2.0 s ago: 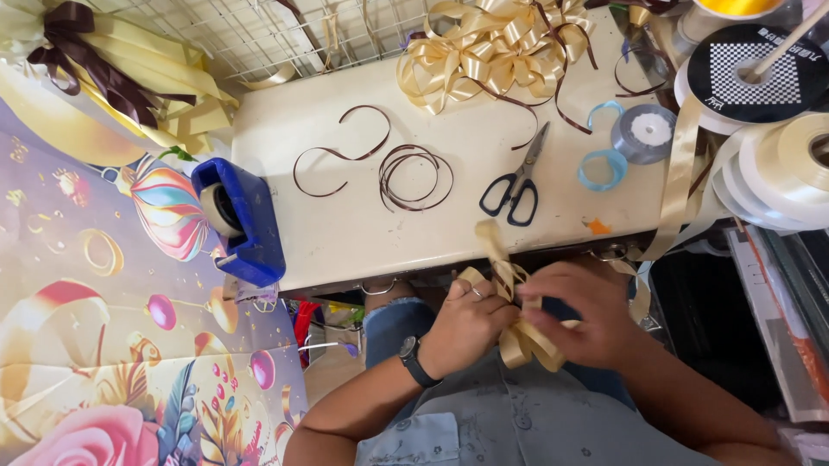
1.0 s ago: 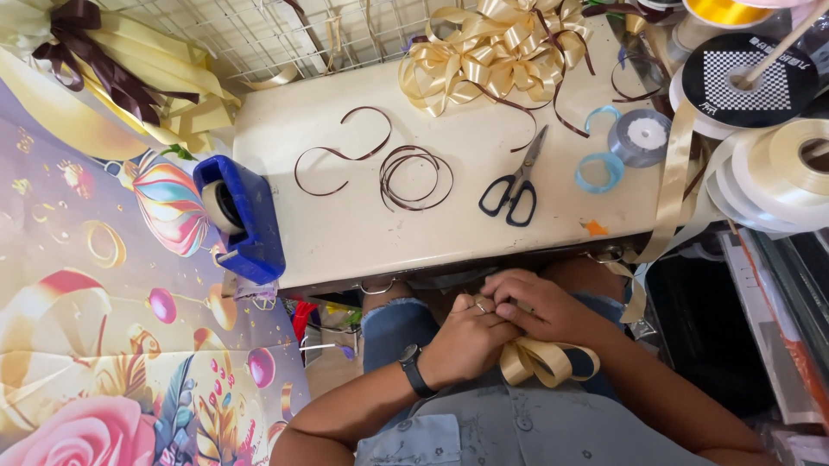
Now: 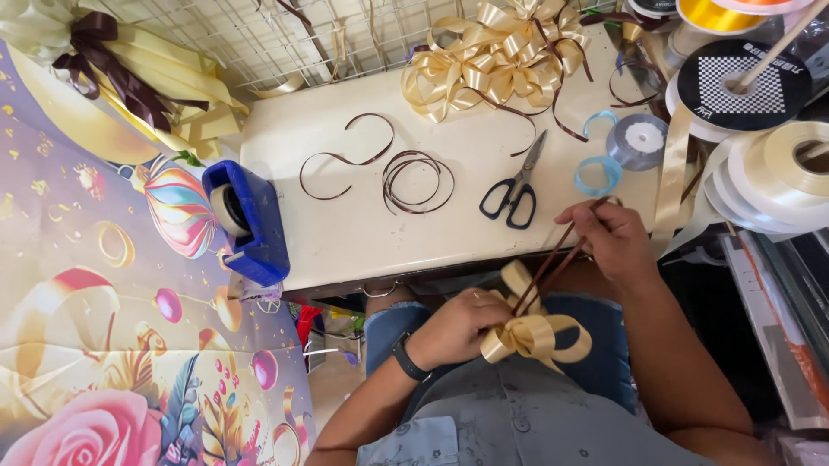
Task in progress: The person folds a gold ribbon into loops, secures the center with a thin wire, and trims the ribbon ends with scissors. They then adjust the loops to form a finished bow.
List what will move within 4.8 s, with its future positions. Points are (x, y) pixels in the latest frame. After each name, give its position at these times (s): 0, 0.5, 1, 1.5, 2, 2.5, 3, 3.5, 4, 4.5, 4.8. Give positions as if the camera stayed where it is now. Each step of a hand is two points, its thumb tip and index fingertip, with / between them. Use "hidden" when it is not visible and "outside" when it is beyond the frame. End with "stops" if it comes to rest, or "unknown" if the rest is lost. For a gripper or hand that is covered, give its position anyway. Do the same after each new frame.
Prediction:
gold ribbon bow: (528, 334) (532, 337) (533, 346) (538, 331) (538, 323) (523, 327) (516, 319) (502, 317) (519, 326) stops
thin brown ribbon tie: (554, 261) (571, 258) (585, 258) (570, 249) (541, 250) hidden hidden hidden (492, 270) (495, 250) (484, 250)
left hand: (515, 331)/(519, 325) (523, 349)/(524, 333) (521, 366)/(507, 347) (531, 345)/(532, 334) (522, 336)/(525, 322) (501, 332)/(507, 325) (496, 319)/(501, 314) (487, 310)/(492, 301) (501, 314)/(512, 306) (506, 298)/(513, 294) (505, 292)/(510, 290)
right hand: (577, 208)/(562, 218) (618, 196)/(595, 201) (618, 184)/(603, 183) (583, 197)/(579, 199) (571, 222)/(568, 201) (497, 311)/(473, 299) (493, 279)/(498, 287) (498, 289)/(518, 294) (504, 285)/(485, 287) (488, 276)/(489, 276) (489, 268)/(485, 264)

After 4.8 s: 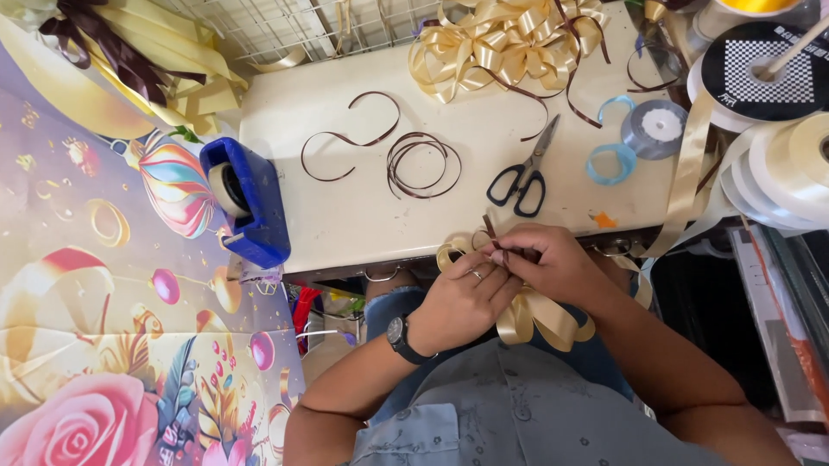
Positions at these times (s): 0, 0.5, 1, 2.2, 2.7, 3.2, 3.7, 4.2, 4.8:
gold ribbon bow: (528, 311) (539, 327) (528, 327) (491, 328) (483, 343) (515, 300) (523, 286) (523, 283) (515, 288)
thin brown ribbon tie: (492, 236) (521, 281) (525, 280) hidden hidden hidden hidden hidden hidden
left hand: (513, 279)/(517, 278) (507, 305)/(524, 305) (504, 302)/(522, 301) (476, 315)/(492, 310) (479, 331)/(496, 317) (482, 287)/(502, 249) (480, 258)/(489, 267) (473, 260)/(492, 263) (447, 250)/(462, 254)
right hand: (496, 254)/(492, 250) (517, 271)/(513, 286) (539, 277)/(540, 286) (504, 314)/(487, 313) (500, 325)/(507, 331) (519, 276)/(499, 282) (524, 264)/(507, 263) (573, 336)/(557, 325) (522, 313)/(515, 298)

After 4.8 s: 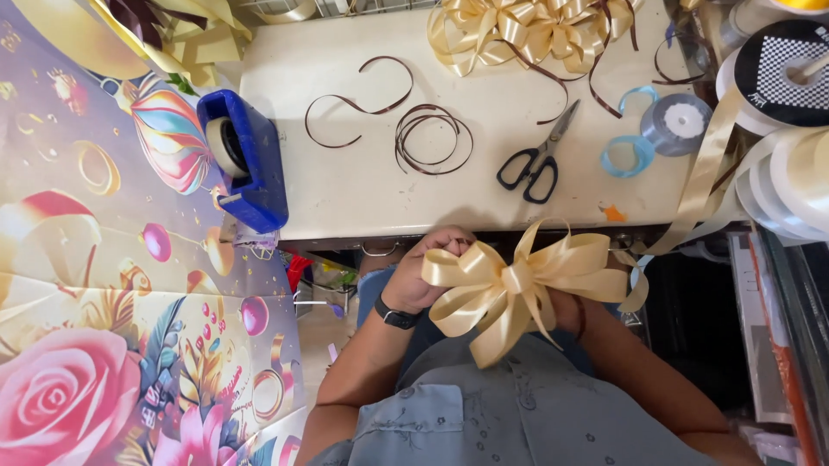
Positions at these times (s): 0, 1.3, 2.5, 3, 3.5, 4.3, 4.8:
gold ribbon bow: (516, 285) (516, 216) (525, 290) (519, 284) (519, 283) (525, 300) (521, 296)
thin brown ribbon tie: hidden (481, 228) (523, 276) (519, 265) stops
left hand: (450, 240)/(465, 246) (475, 228)/(496, 221) (524, 282)/(539, 293) (500, 274)/(513, 283) (493, 262)/(502, 268) (500, 254)/(508, 261) (509, 270)/(522, 260)
right hand: (518, 310)/(513, 294) (503, 292)/(479, 282) (523, 287)/(517, 281) (526, 278)/(518, 268) (528, 272)/(550, 283) (515, 285)/(546, 290) (540, 262)/(530, 288)

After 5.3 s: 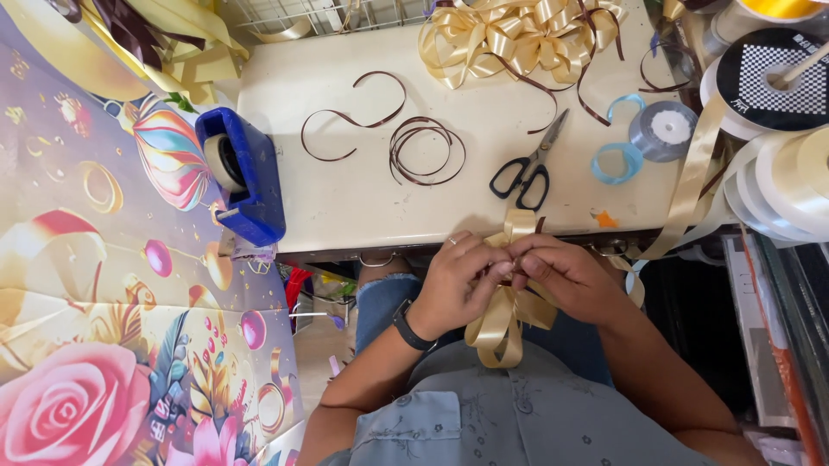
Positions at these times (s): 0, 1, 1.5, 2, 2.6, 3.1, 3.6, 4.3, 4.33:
gold ribbon bow: (510, 295) (483, 252) (501, 254) (495, 259) (544, 35) stops
thin brown ribbon tie: (513, 265) (510, 240) (504, 253) (487, 254) hidden hidden hidden hidden hidden
long gold satin ribbon strip: (692, 179) (692, 179) (692, 179) (692, 179) (692, 179) (689, 160) (551, 269) (473, 263) (467, 262)
ribbon spool with black checkered label: (779, 79) (779, 79) (779, 79) (779, 79) (779, 79) (779, 79) (792, 64) (791, 72) (794, 71)
left hand: (511, 265)/(514, 260) (435, 221)/(468, 233) (406, 225)/(427, 243) (427, 226)/(444, 249) (440, 232)/(444, 233) (484, 242)/(491, 243) (510, 280)/(529, 268) (410, 266)/(438, 272) (386, 268)/(418, 271)
right hand: (525, 262)/(512, 288) (600, 238)/(598, 266) (651, 246)/(639, 265) (522, 263)/(529, 262) (570, 122)/(572, 98) (673, 178)/(686, 170) (480, 329)/(474, 326) (499, 288)/(493, 250) (504, 282)/(499, 249)

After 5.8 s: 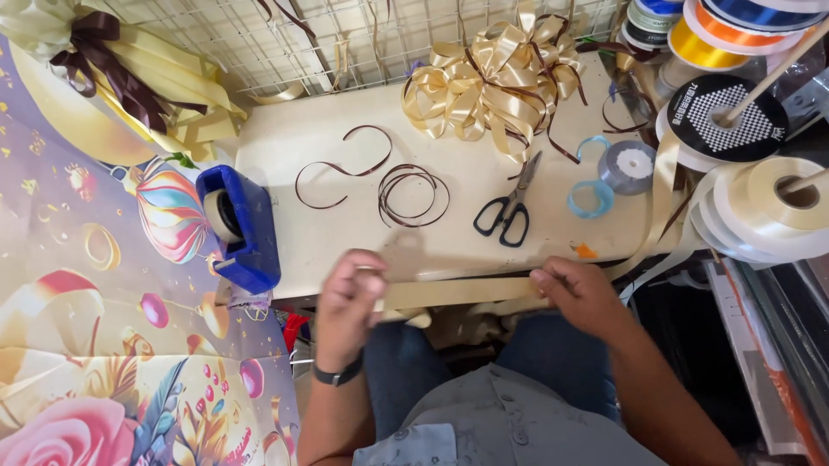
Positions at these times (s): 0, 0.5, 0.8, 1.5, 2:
long gold satin ribbon strip: (460, 293) (488, 321) (474, 317) (447, 298) (476, 322)
left hand: (375, 277)/(378, 265) (484, 304)/(490, 295) (448, 286)/(457, 280) (401, 260)/(406, 254) (497, 311)/(480, 271)
right hand: (534, 275)/(541, 295) (504, 323)/(507, 338) (512, 325)/(515, 345) (477, 343)/(479, 362) (489, 289)/(474, 274)

